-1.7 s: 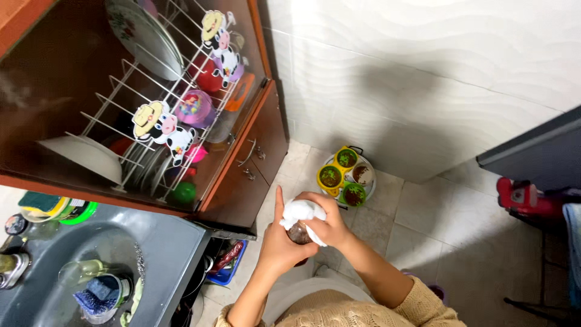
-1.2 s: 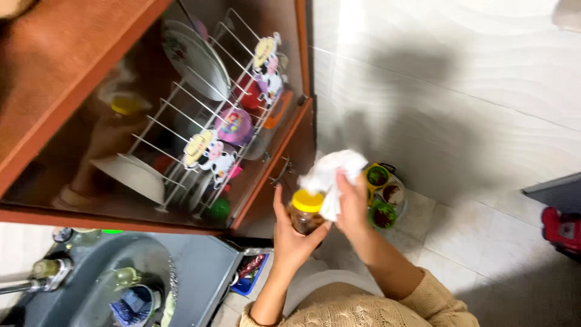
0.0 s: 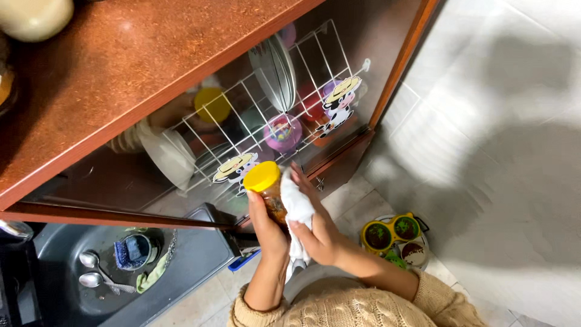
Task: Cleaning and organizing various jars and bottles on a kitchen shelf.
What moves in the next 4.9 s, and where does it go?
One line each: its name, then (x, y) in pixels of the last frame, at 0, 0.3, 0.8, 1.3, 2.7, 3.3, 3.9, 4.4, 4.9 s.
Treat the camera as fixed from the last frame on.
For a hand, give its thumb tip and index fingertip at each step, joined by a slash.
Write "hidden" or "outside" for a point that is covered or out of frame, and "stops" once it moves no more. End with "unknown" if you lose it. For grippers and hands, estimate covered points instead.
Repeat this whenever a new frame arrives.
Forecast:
white cloth: (298, 211) (309, 175) (307, 188) (285, 223) (329, 172) (336, 204) (308, 213) (307, 209) (309, 205)
small amber jar with yellow lid: (269, 191) (293, 201) (282, 194) (255, 193) (302, 196) (307, 220) (295, 227) stops
left hand: (248, 188)/(263, 171) (272, 190)/(289, 176) (273, 199)/(272, 179) (246, 202)/(250, 182) (322, 200)/(285, 177) (332, 225)/(306, 201) (311, 219)/(282, 207) (307, 230)/(281, 210) (312, 225)/(281, 209)
right hand: (291, 216)/(290, 177) (305, 159)/(284, 172) (298, 168)/(278, 177) (284, 234)/(281, 197) (322, 177)/(322, 170) (356, 200)/(334, 215) (313, 221)/(289, 198) (304, 207)/(298, 210) (302, 199)/(297, 197)

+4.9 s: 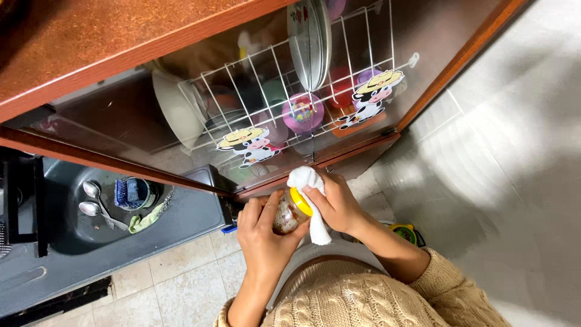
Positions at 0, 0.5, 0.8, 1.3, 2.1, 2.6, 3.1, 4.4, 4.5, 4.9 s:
white cloth: (310, 194) (308, 202) (309, 196) (306, 194) (311, 194) (328, 192) (322, 193) outside outside outside
small amber jar with yellow lid: (290, 212) (284, 209) (286, 208) (285, 207) (290, 206) (299, 207) (306, 213) outside outside outside
left hand: (308, 215)/(279, 192) (305, 209)/(277, 182) (308, 209)/(277, 182) (304, 209)/(283, 186) (306, 214)/(288, 193) (314, 217)/(292, 185) (317, 223)/(301, 194) outside unknown
right hand: (304, 187)/(300, 182) (305, 206)/(285, 181) (307, 201)/(286, 180) (305, 197)/(289, 176) (302, 199)/(288, 187) (318, 196)/(299, 166) (313, 184)/(296, 171) outside outside outside

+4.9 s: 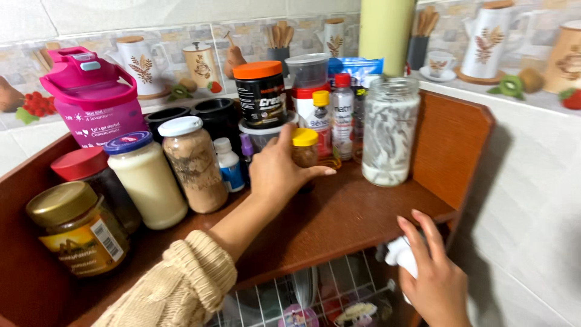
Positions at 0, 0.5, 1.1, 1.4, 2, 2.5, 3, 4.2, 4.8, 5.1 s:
small amber jar with yellow lid: (304, 153) (309, 157) (300, 151) (303, 152) (339, 155) (346, 149) (354, 140) (346, 145) stops
left hand: (334, 172)/(293, 134) (312, 178)/(284, 127) (312, 174)/(298, 131) (317, 164)/(298, 138) (350, 166)/(319, 138) (352, 162)/(327, 127) (361, 157)/(337, 129) (401, 196)/(397, 190) (376, 181)/(399, 176) (371, 197)/(377, 196)
right hand: (409, 267)/(401, 220) (414, 258)/(405, 219) (413, 253)/(406, 219) (410, 260)/(405, 220) (404, 268)/(397, 222) (407, 264)/(399, 221) (406, 264)/(402, 220) stops

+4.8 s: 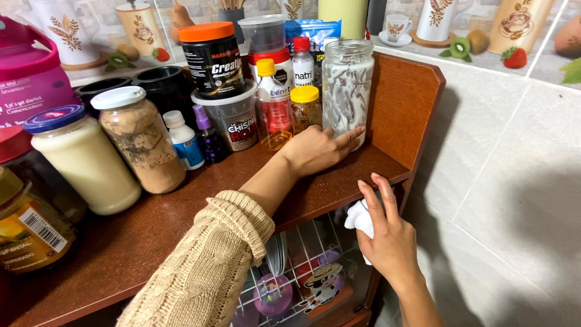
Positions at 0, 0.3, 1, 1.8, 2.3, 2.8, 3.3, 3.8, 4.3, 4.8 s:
white cloth: (360, 220) (361, 220) outside outside outside hidden hidden outside outside outside
left hand: (336, 147)/(358, 140) (331, 162)/(336, 160) outside outside outside unknown
right hand: (363, 229)/(361, 183) (364, 226)/(359, 184) (325, 322)/(303, 288) outside outside outside unknown

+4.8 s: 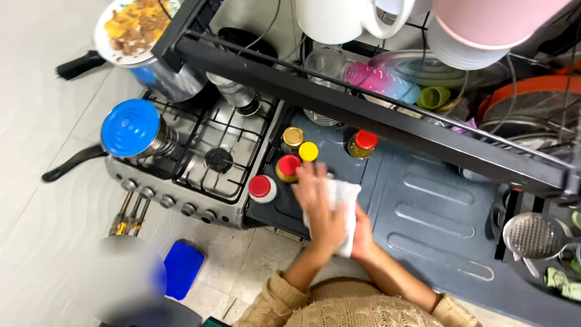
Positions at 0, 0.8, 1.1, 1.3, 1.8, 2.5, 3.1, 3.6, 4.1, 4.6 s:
white cloth: (338, 213) (329, 220) (334, 218) (323, 205) (312, 225) (435, 322) outside outside outside outside
white jar with red lid: (262, 189) (263, 191) (270, 203) (295, 217) (326, 242) (385, 289) outside outside outside outside
left hand: (343, 199)/(320, 167) (281, 195)/(250, 183) (291, 212)/(262, 196) (310, 234)/(287, 206) (333, 255)/(314, 220) (393, 321)/(380, 270) outside outside outside outside
right hand: (346, 198)/(326, 190) (338, 202)/(325, 193) (350, 204)/(338, 195) (327, 216)/(319, 189) (308, 250)/(305, 224) outside/(435, 308) outside outside outside outside

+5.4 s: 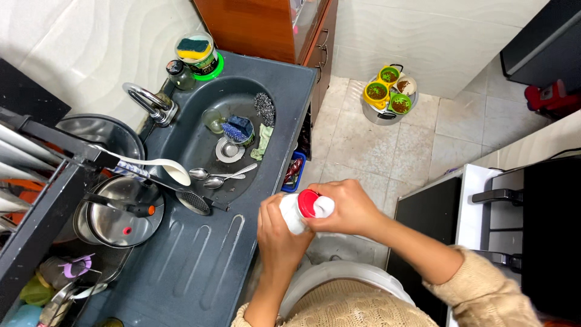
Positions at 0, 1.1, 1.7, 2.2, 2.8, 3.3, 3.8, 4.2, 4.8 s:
white cloth: (323, 207) (306, 182) (381, 113) (401, 36) outside outside outside outside outside
white jar with red lid: (300, 210) (286, 188) (358, 111) (373, 56) (387, 15) outside outside outside outside
left hand: (311, 215)/(284, 198) (275, 178)/(281, 170) (351, 97)/(340, 90) (368, 44)/(353, 47) outside outside outside outside outside
right hand: (309, 218)/(307, 200) (306, 171)/(292, 152) (368, 77)/(353, 78) (399, 49)/(394, 27) outside outside outside outside outside

